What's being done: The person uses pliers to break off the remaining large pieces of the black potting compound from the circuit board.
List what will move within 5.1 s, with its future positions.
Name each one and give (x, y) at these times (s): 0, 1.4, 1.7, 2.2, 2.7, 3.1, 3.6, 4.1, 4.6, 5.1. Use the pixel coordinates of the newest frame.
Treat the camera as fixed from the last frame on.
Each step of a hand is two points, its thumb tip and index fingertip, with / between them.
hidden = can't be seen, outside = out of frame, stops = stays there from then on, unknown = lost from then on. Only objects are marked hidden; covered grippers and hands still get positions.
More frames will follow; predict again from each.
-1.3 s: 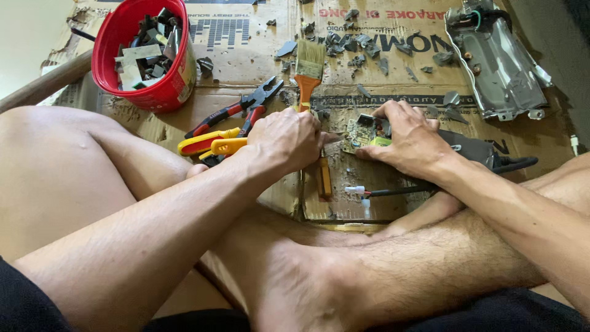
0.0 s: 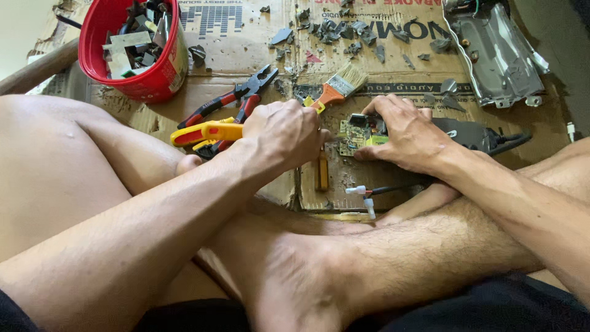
yellow-handled knife: (236, 132) (244, 118) (243, 114) (246, 121) (260, 135) (252, 129) (245, 136) (248, 140) (248, 142) (344, 138)
left hand: (311, 117)/(305, 127) (328, 118)/(306, 127) (336, 129)/(305, 132) (315, 122)/(300, 137) (316, 137)/(311, 141) (326, 124)/(310, 131) (326, 122)/(306, 147) (333, 123)/(308, 140) (337, 132)/(309, 144) (343, 140)/(317, 150)
right hand: (352, 152)/(364, 114) (368, 153)/(373, 105) (371, 160)/(370, 112) (367, 160)/(371, 114) (363, 160)/(369, 114) (365, 161)/(370, 115) (372, 159)/(371, 113) stops

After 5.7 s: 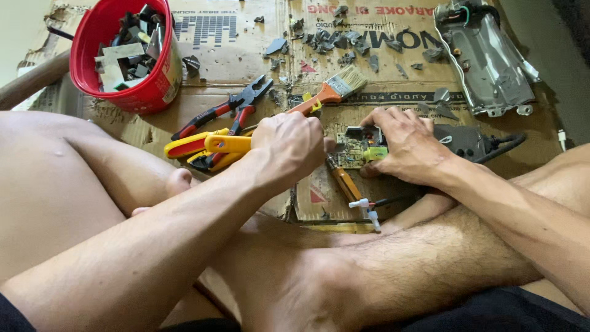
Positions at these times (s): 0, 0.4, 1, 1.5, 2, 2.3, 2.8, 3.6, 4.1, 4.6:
yellow-handled knife: (245, 145) (338, 149) (255, 144) (253, 158) (252, 161) (264, 150) (276, 149) hidden hidden hidden
left hand: (330, 134)/(306, 143) (322, 154)/(315, 163) (320, 134)/(311, 146) (339, 128)/(320, 130) (327, 136)/(311, 149) (344, 150)/(318, 158) (330, 159)/(322, 163) (355, 158)/(348, 172) (342, 158)/(335, 171) (341, 153)/(333, 170)

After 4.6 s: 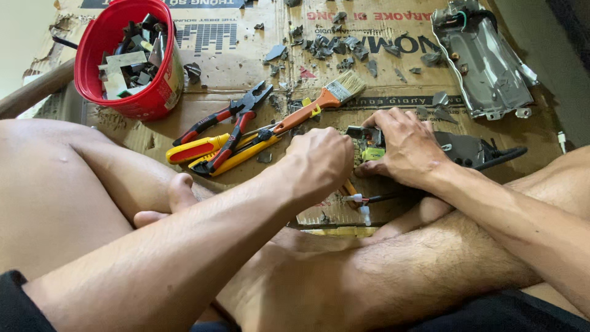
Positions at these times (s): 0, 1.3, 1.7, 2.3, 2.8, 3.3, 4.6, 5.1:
amber-handled screwdriver: (349, 188) (349, 188) (349, 188) (349, 188) (349, 188) (349, 188) (349, 188) (315, 132)
potted circuit board with cable: (411, 150) (412, 150) (412, 150) (411, 151) (413, 151) (411, 151) (389, 143) (380, 142)
left hand: (341, 156)/(333, 174) (350, 172)/(347, 181) (348, 166)/(340, 178) (353, 162)/(347, 173) (341, 163)/(345, 180) (333, 155)/(335, 168) (304, 142)/(288, 146) (311, 147)/(310, 158)
right hand: (362, 168)/(365, 125) (364, 163)/(366, 123) (361, 168)/(366, 123) (365, 164)/(365, 124) (360, 173)/(368, 124) (361, 170)/(365, 125) (370, 166)/(378, 121) (363, 161)/(365, 117)

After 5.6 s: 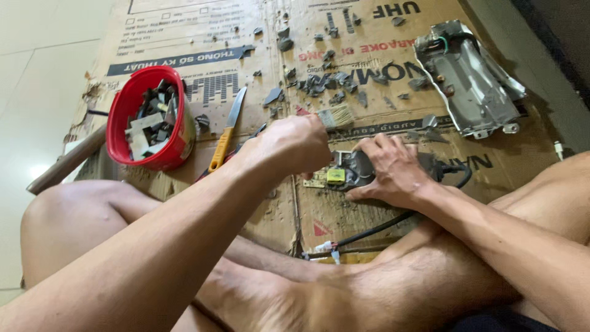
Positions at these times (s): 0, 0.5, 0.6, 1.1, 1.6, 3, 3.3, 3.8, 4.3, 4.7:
amber-handled screwdriver: (313, 165) (324, 143) (326, 144) hidden hidden (324, 162) (329, 159) (318, 165) (327, 183) (330, 180)
left hand: (319, 156)/(313, 172) (308, 146)/(302, 151) (315, 146)/(307, 149) (317, 178)/(322, 178) (316, 178)/(323, 180) (310, 163)/(316, 166) (313, 155)/(321, 156) (317, 171)/(324, 170) (321, 187)/(326, 187) (319, 188)/(326, 190)
right hand: (352, 197)/(359, 151) (349, 200)/(357, 152) (348, 199)/(357, 153) (350, 202)/(358, 153) (352, 199)/(356, 152) (354, 202)/(356, 151) (350, 203)/(356, 153) (362, 198)/(357, 151) (356, 209)/(355, 158) (343, 206)/(350, 161)

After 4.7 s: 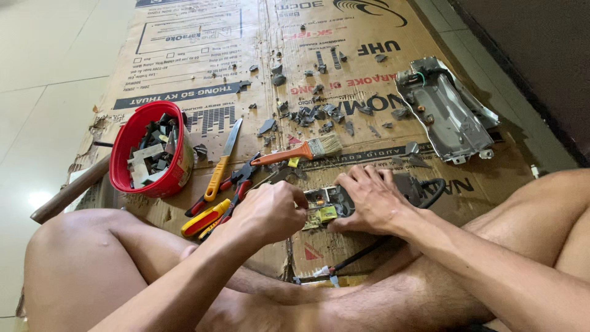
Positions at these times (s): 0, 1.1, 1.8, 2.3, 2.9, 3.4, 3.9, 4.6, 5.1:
amber-handled screwdriver: (316, 205) (317, 201) (323, 197) (323, 202) (323, 208) (314, 208) (304, 207) hidden hidden
left hand: (306, 213)/(314, 214) (309, 193)/(307, 199) (308, 186)/(304, 194) (325, 190)/(319, 199) (305, 239)/(314, 227) (323, 205)/(321, 215) (301, 219)/(305, 211) (334, 195)/(325, 202) (326, 243)/(331, 231)
right hand: (332, 230)/(337, 187) (319, 219)/(339, 188) (319, 213)/(337, 187) (332, 221)/(340, 189) (327, 212)/(338, 187) (332, 215)/(343, 189) (322, 191)/(340, 188) (345, 226)/(353, 186) (347, 223)/(352, 186)

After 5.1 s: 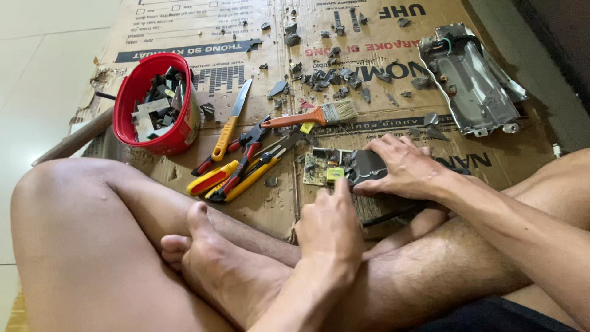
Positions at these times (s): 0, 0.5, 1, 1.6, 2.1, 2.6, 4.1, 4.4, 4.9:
amber-handled screwdriver: hidden hidden hidden (340, 175) (341, 180) (337, 179) (329, 172) hidden hidden
potted circuit board with cable: (371, 169) (368, 164) (389, 169) (365, 164) stops
left hand: (337, 208)/(341, 197) (326, 182)/(334, 186) (359, 168)/(353, 178) (328, 206)/(338, 189) (337, 189)/(341, 180) (333, 200)/(339, 190) (321, 165)/(314, 169) (345, 155)/(344, 165) (338, 196)/(339, 185)
right hand: (357, 191)/(365, 154) (343, 180)/(357, 149) (368, 177)/(353, 156) (347, 183)/(357, 156) (339, 158)/(351, 150) (341, 141)/(353, 152) (351, 191)/(363, 153) (350, 189)/(363, 152) (352, 186)/(360, 150)

